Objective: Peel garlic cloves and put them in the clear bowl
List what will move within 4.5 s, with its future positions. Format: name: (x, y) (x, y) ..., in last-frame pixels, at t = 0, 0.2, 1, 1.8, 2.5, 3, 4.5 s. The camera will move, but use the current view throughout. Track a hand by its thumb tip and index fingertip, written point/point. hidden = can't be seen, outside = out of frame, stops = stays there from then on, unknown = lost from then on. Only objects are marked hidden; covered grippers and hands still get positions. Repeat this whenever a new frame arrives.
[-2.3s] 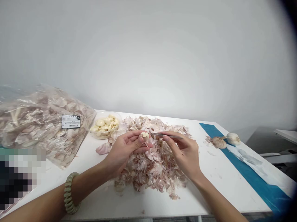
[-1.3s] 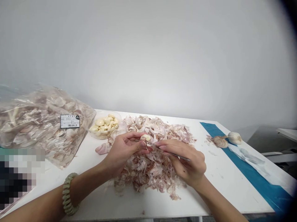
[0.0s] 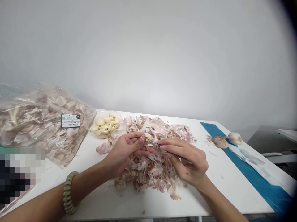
metal tweezers: (170, 153) (171, 154) (172, 154) (174, 151) (173, 158) (172, 164) (171, 155)
plump garlic clove: (148, 137) (148, 136) (149, 137) (150, 139) (147, 139) (138, 130) (147, 140)
left hand: (148, 137)/(148, 137) (146, 136)/(146, 141) (146, 136)/(146, 142) (150, 139)/(149, 141) (148, 138)/(147, 137) (138, 127)/(140, 133) (147, 139)/(146, 136)
right hand: (168, 153)/(162, 149) (167, 154)/(160, 149) (166, 153)/(162, 147) (168, 151)/(166, 146) (168, 154)/(160, 153) (165, 158)/(153, 162) (166, 153)/(160, 155)

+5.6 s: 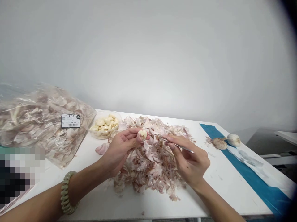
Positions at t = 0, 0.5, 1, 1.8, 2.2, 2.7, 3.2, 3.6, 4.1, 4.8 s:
metal tweezers: (172, 142) (173, 153) (174, 152) (173, 151) (171, 150) (172, 147) (172, 147) (172, 147) (173, 150) (170, 157)
plump garlic clove: (143, 134) (146, 139) (147, 140) (147, 141) (147, 142) (150, 144) (148, 143) (147, 142) (148, 143) (145, 140)
left hand: (144, 136)/(143, 131) (148, 146)/(144, 136) (149, 147)/(145, 138) (149, 147)/(145, 139) (150, 149)/(146, 140) (151, 148)/(154, 140) (150, 146)/(151, 139) (149, 145)/(148, 137) (149, 143)/(150, 138) (146, 135)/(152, 139)
right hand: (170, 146)/(169, 140) (168, 153)/(166, 148) (169, 152)/(166, 149) (169, 152)/(165, 148) (167, 151)/(164, 148) (169, 148)/(168, 146) (169, 148)/(167, 147) (169, 150)/(167, 149) (169, 152)/(164, 151) (162, 156)/(155, 157)

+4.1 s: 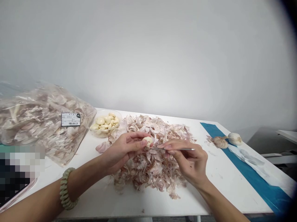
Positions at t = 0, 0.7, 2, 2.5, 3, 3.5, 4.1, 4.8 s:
metal tweezers: (174, 149) (170, 156) (180, 143) (170, 147) (166, 143) (165, 152) stops
plump garlic clove: (148, 141) (146, 138) (138, 129) (142, 132) (146, 138) (148, 143) (149, 142) (147, 144)
left hand: (149, 141)/(150, 136) (146, 134)/(152, 137) (138, 127)/(140, 123) (142, 129)/(146, 129) (146, 135)/(151, 136) (151, 147)/(148, 147) (153, 148)/(151, 147) (156, 154)/(146, 146)
right hand: (170, 151)/(165, 150) (163, 154)/(155, 155) (176, 144)/(175, 141) (167, 149)/(162, 143) (167, 147)/(157, 137) (156, 150)/(154, 154) (155, 150)/(153, 155) (154, 151)/(156, 158)

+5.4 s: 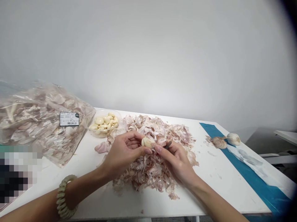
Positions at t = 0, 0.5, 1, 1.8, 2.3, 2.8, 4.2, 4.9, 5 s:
metal tweezers: (167, 145) (166, 145) (175, 138) (176, 137) (172, 139) hidden (160, 147) hidden hidden
plump garlic clove: (147, 142) (146, 145) (148, 151) (103, 117) (104, 125) stops
slim curved garlic clove: hidden hidden (160, 140) (160, 135) (158, 135) (157, 138) (150, 142) (143, 139) (143, 140)
left hand: (152, 152)/(147, 143) (152, 155)/(151, 147) (153, 161)/(152, 153) (108, 119)/(103, 116) (104, 116)/(102, 117) (153, 146)/(153, 133) (152, 145)/(154, 136) (146, 138)/(144, 138) (146, 139)/(143, 139)
right hand: (156, 148)/(155, 155) (156, 147)/(156, 155) (165, 139)/(169, 149) (164, 137)/(165, 142) (160, 140)/(160, 146) (166, 148)/(155, 146) (161, 148)/(148, 146) (163, 139)/(156, 125) (169, 137)/(159, 130)

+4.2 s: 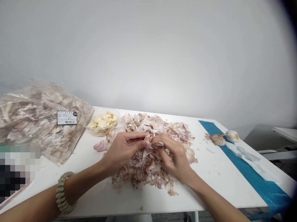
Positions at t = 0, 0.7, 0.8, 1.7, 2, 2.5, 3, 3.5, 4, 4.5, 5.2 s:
metal tweezers: (159, 144) hidden hidden (165, 141) (164, 142) (170, 144) (173, 150) (174, 147) (173, 146) (173, 148) (174, 148)
slim curved garlic clove: (148, 139) (142, 136) (142, 137) (146, 144) (146, 143) (147, 142) (147, 139) (145, 141) (146, 142) (145, 141) (139, 133)
left hand: (151, 142)/(153, 134) (145, 136)/(142, 136) (144, 137)/(142, 137) (148, 146)/(146, 141) (148, 144)/(147, 140) (150, 145)/(145, 141) (149, 143)/(146, 138) (150, 149)/(145, 141) (150, 151)/(146, 144) (149, 150)/(143, 140) (142, 133)/(140, 132)
right hand: (160, 146)/(147, 144) (162, 136)/(155, 123) (167, 135)/(157, 127) (172, 136)/(161, 138) (169, 137)/(159, 139) (166, 144)/(163, 136) (167, 148)/(165, 139) (172, 147)/(167, 144) stops

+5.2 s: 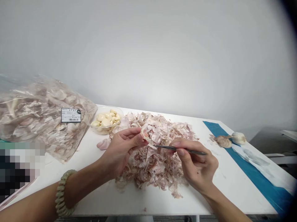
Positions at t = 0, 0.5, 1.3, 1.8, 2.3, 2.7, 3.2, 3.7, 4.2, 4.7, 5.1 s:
metal tweezers: (181, 150) (192, 138) (174, 146) (177, 147) (182, 149) (179, 150) (179, 152) (176, 152) (173, 140) (181, 145) (179, 148)
slim curved garlic clove: (144, 133) (142, 132) (147, 140) (150, 142) (150, 142) (151, 143) (150, 144) (150, 139) (149, 140) stops
left hand: (147, 133)/(145, 131) (144, 129)/(143, 132) (152, 142)/(146, 140) (153, 142)/(149, 141) (153, 141)/(151, 140) (153, 141)/(151, 141) (153, 140)/(154, 145) (151, 139)/(152, 139) (152, 139)/(152, 135) (150, 138)/(151, 134) (148, 138)/(151, 134)
right hand: (177, 150)/(174, 146) (188, 137)/(186, 133) (171, 148)/(167, 143) (172, 148)/(171, 140) (177, 150)/(174, 142) (176, 150)/(172, 142) (174, 153)/(175, 143) (171, 152)/(170, 144) (171, 139)/(171, 135) (180, 144)/(176, 142) (178, 149)/(173, 146)

